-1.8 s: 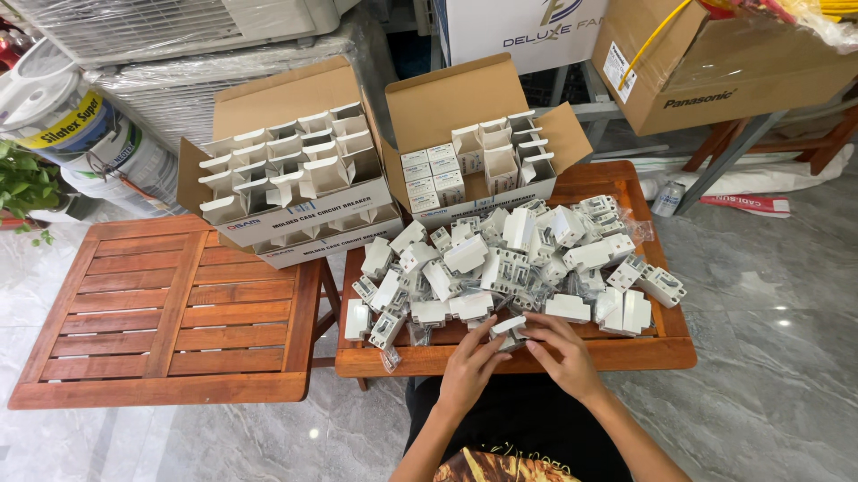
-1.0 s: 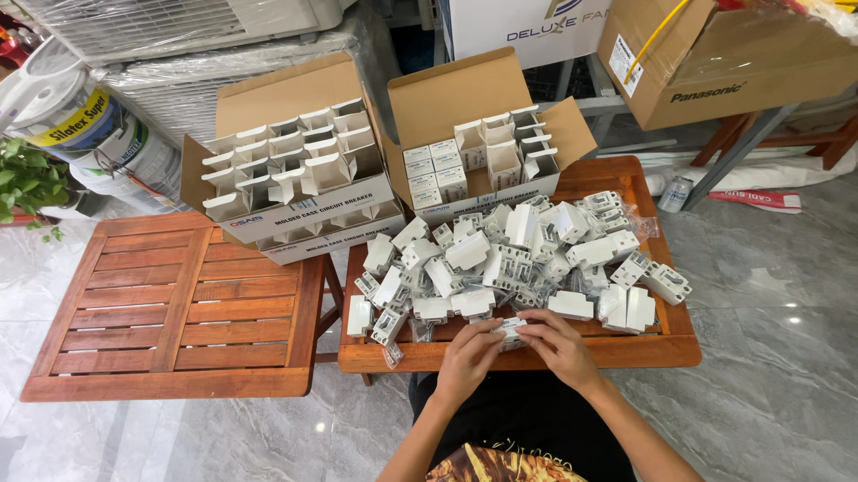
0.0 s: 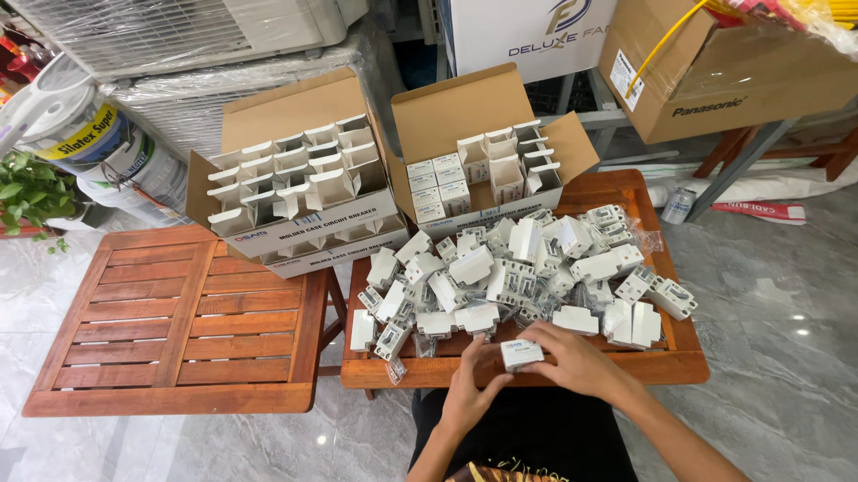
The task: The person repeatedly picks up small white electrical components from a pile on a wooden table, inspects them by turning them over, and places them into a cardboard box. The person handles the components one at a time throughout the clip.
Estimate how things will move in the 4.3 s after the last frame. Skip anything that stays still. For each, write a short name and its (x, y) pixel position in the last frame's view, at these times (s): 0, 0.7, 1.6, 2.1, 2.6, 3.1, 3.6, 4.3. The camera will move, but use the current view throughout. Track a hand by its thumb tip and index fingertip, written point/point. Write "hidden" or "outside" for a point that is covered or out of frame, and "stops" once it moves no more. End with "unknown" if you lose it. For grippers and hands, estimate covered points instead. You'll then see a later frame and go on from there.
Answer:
small white product box: (521, 353) (461, 187) (454, 199) stops
white circuit breaker: (524, 238) (524, 238) (524, 238) (521, 239) (535, 288) (509, 332) (497, 341) (495, 337)
left hand: (510, 377)/(485, 333) (489, 365)/(491, 361) (486, 363)/(492, 359) (488, 364)/(493, 360) (529, 352)/(493, 289) (526, 360)/(488, 305) (512, 367)/(486, 315) (513, 368)/(481, 309)
right hand: (528, 366)/(518, 345) (454, 190)/(453, 166) (491, 172)/(487, 156) (508, 229)/(531, 218) (551, 275)/(529, 246) (518, 315)/(497, 292) (496, 370)/(496, 308) (509, 325)/(496, 301)

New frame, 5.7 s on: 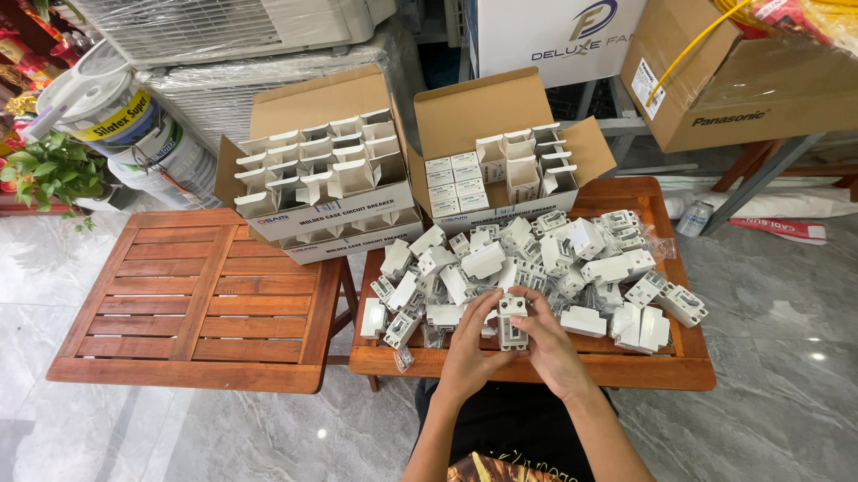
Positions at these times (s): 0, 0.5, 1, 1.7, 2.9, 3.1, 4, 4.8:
white circuit breaker: (512, 323) (513, 322) (510, 323) (512, 328) (505, 330) (504, 334) (514, 336) (513, 341)
left hand: (517, 352)/(503, 292) (517, 346)/(501, 290) (517, 343)/(498, 295) (518, 352)/(498, 293) (517, 359)/(491, 296) (520, 366)/(496, 296) (514, 360)/(506, 308) (515, 357)/(513, 316)
right hand: (510, 319)/(511, 292) (512, 347)/(516, 282) (504, 342)/(514, 285) (533, 326)/(516, 303) (535, 353)/(527, 318) (529, 359)/(521, 318) (535, 362)/(542, 319) (531, 361)/(533, 320)

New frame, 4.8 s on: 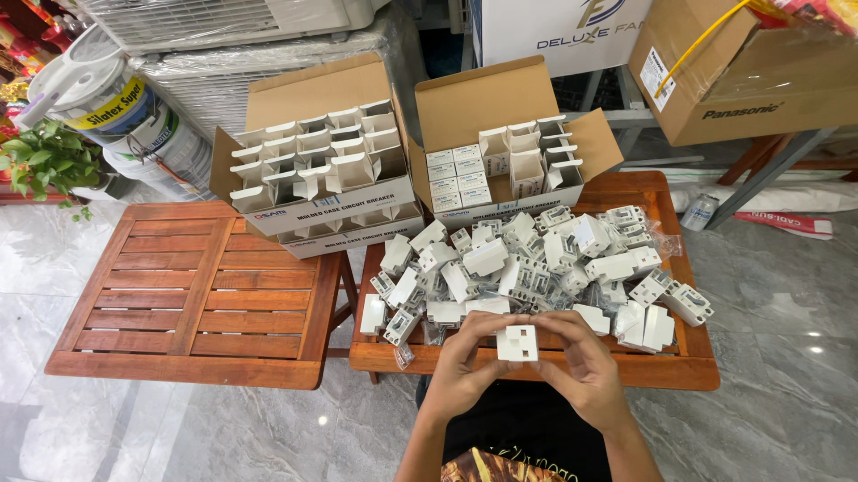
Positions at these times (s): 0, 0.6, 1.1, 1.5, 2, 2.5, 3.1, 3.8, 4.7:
white circuit breaker: (517, 343) (508, 318) (507, 312) (494, 315) (496, 327) (523, 321) (532, 324) (532, 329) (610, 353)
left hand: (519, 360)/(518, 318) (489, 325)/(489, 294) (489, 313)/(508, 306) (488, 324)/(491, 283) (488, 332)/(483, 284) (522, 354)/(505, 301) (541, 366)/(510, 296) (546, 356)/(537, 302) (494, 148)/(500, 137)
right hand: (535, 362)/(538, 321) (537, 360)/(536, 312) (529, 352)/(526, 314) (516, 364)/(515, 331) (513, 372)/(517, 338) (539, 346)/(537, 313) (550, 329)/(523, 315) (528, 332)/(526, 308) (609, 349)/(613, 337)

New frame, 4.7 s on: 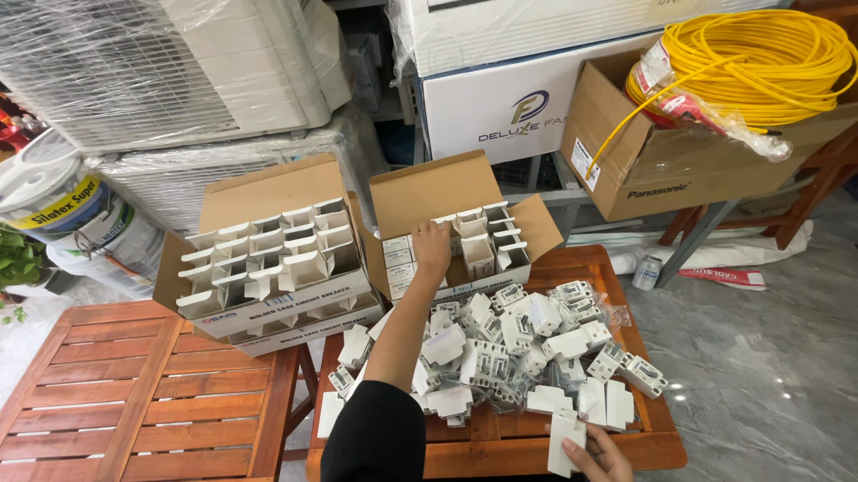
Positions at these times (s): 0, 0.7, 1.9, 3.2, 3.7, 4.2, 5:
white circuit breaker: (566, 443) (550, 441) (493, 438) (478, 453) stops
small white product box: (448, 234) (448, 245) (474, 459) (478, 452) (479, 450) (483, 458) (483, 451)
small clear plastic bag of screws: hidden hidden hidden hidden hidden (592, 413) (536, 427)
left hand: (439, 236)/(443, 226) (426, 237)/(429, 224) (460, 455)/(462, 430) (459, 460)/(465, 435) (465, 462)/(467, 439) (477, 471)/(457, 432) (469, 430)/(466, 423)
right hand: (563, 439)/(567, 424) (553, 431)/(549, 412) (495, 454)/(503, 420) (478, 472)/(481, 440) (494, 470)/(490, 434) (572, 403)/(592, 402) (545, 425)/(548, 417)

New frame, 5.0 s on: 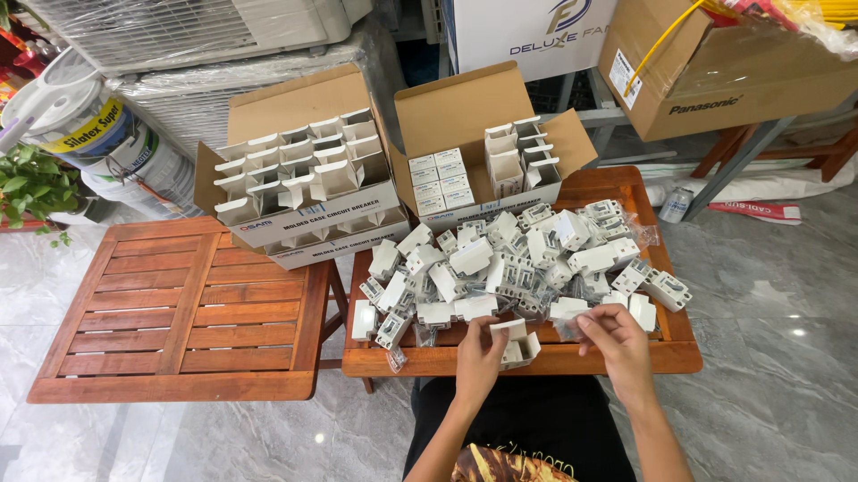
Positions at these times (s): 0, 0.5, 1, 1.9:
small clear plastic bag of screws: (570, 327) (534, 341) (520, 339) (505, 351)
left hand: (503, 330)/(500, 324) (527, 344)/(529, 337) (513, 339)/(519, 333) (504, 364)/(498, 333)
right hand: (579, 325)/(583, 318) (538, 334)/(536, 325) (530, 350)/(519, 338) (527, 347)/(525, 346)

